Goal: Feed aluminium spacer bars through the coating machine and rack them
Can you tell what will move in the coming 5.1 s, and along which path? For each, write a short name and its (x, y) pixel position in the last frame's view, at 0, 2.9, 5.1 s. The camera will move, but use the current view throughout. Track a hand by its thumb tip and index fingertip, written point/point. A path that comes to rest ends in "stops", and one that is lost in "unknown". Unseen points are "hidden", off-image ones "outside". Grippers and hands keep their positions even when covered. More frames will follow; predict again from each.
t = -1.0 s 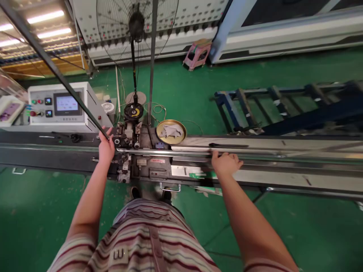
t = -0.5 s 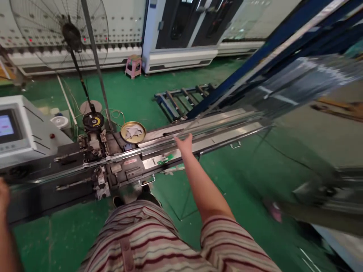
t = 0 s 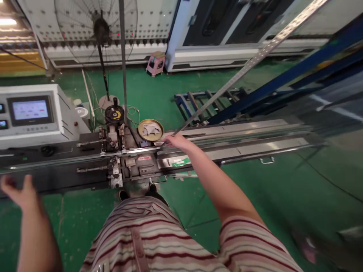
rectangular aluminium spacer frame: (167, 139) (184, 146) (151, 129)
right hand: (164, 138)/(162, 141) (234, 139)/(232, 139) (138, 148)/(136, 153)

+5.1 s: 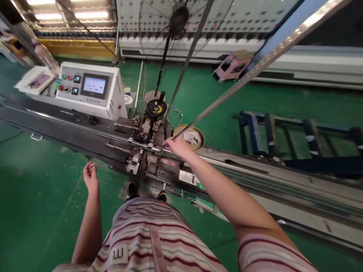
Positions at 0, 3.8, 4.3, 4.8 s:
rectangular aluminium spacer frame: (190, 127) (268, 144) (177, 127) (128, 105)
right hand: (167, 141)/(162, 145) (224, 145)/(218, 149) (157, 138)/(154, 140) (113, 131)/(111, 133)

